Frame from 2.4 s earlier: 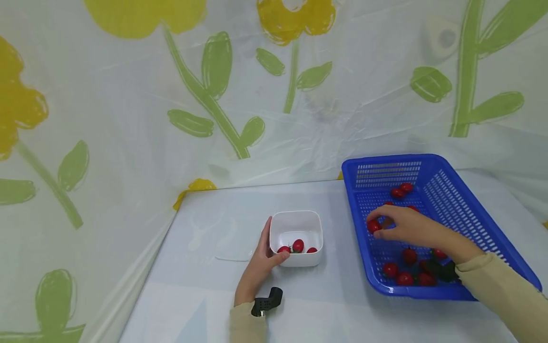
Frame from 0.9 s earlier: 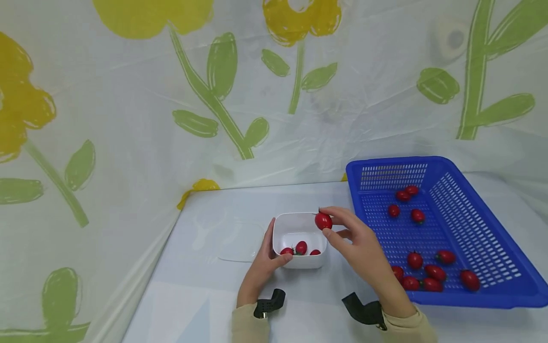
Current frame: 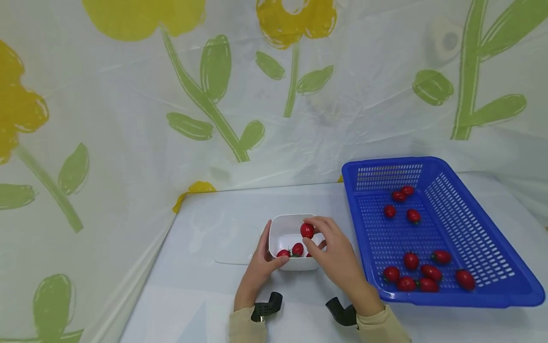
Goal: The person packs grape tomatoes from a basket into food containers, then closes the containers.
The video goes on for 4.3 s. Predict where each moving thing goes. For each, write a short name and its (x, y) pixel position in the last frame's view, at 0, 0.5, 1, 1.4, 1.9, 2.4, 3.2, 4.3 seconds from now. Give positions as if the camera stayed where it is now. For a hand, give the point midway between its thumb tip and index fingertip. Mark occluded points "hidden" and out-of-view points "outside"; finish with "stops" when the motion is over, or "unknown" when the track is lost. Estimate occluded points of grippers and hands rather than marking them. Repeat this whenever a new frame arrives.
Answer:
right hand: (303, 230) (298, 236) (298, 242) (299, 242) (300, 237) (312, 227) (330, 234) (378, 231)

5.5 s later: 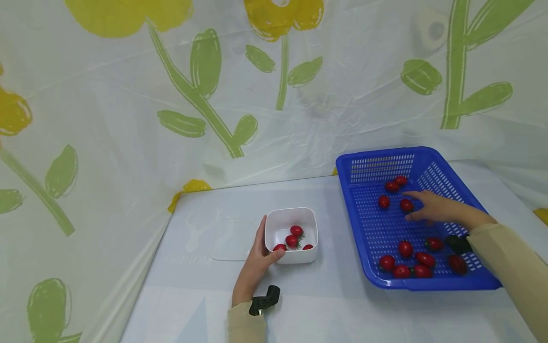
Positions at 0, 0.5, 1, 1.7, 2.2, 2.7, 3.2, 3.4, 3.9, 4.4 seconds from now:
red grape tomato: (407, 205) (404, 210) (404, 211) (401, 199) (390, 198) (382, 196) (366, 205) (362, 207) (343, 208) (325, 217)
right hand: (403, 209) (398, 216) (398, 216) (394, 203) (385, 199) (377, 197) (360, 205) (354, 208) (338, 207) (321, 216)

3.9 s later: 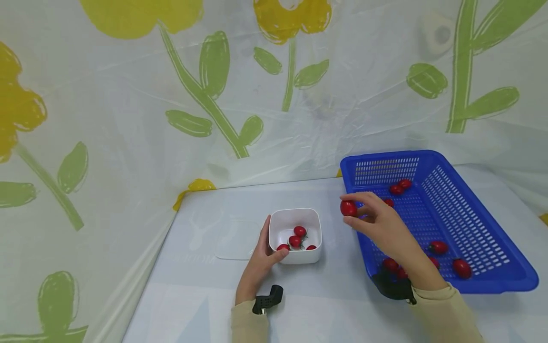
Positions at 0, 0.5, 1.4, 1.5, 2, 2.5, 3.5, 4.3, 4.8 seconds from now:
red grape tomato: (348, 209) (331, 216) (319, 219) (317, 220) (308, 225) (312, 226) (310, 227) (308, 239) (308, 239)
right hand: (342, 208) (326, 216) (311, 219) (308, 220) (303, 225) (305, 226) (305, 228) (305, 227) (308, 223)

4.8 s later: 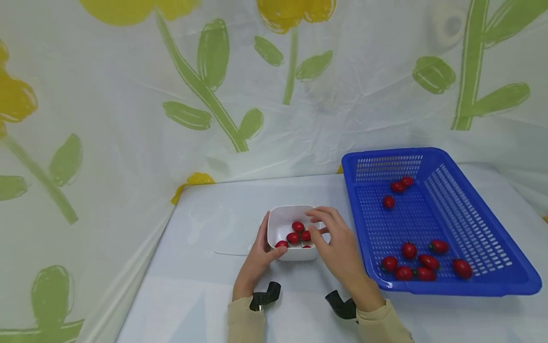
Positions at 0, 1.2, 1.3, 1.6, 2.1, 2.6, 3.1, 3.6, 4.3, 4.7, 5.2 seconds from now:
red grape tomato: (390, 264) (390, 264) (390, 264) (390, 264) (390, 264) (385, 271) (385, 272) (389, 255) (379, 226) (379, 219) (355, 215)
right hand: (307, 221) (364, 236) (367, 237) (376, 245) (380, 258) (379, 271) (382, 274) (385, 261) (376, 230) (376, 221) (354, 213)

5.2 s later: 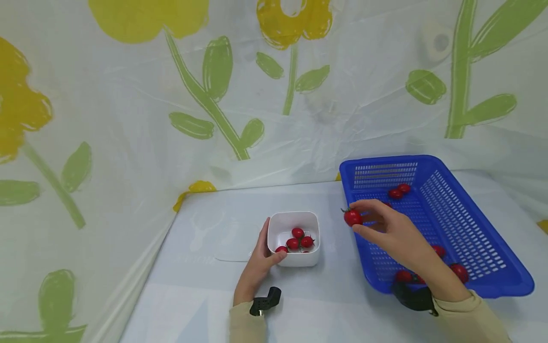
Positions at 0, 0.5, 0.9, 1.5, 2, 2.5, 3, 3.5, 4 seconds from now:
red grape tomato: (353, 218) (328, 213) (314, 212) (306, 217) (309, 220) (310, 223) (311, 231) stops
right hand: (352, 216) (323, 213) (310, 211) (301, 217) (304, 220) (305, 223) (307, 223) (303, 221) (298, 229)

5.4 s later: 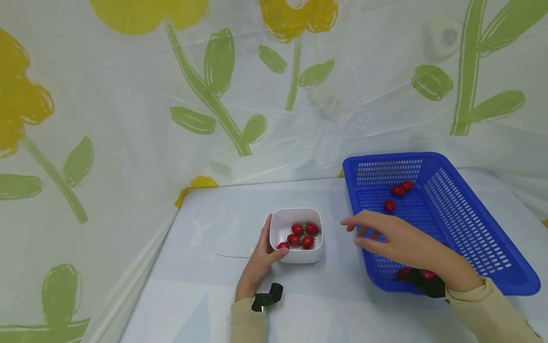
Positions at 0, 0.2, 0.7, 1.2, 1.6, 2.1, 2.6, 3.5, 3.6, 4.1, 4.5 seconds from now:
red grape tomato: (410, 253) (410, 253) (410, 253) (410, 253) (410, 253) (406, 250) (401, 245) (363, 222) (352, 222) (319, 212) (308, 211)
right hand: (347, 234) (357, 229) (379, 239) (396, 240) (402, 244) (400, 251) (396, 252) (356, 222) (347, 221) (314, 213) (302, 213)

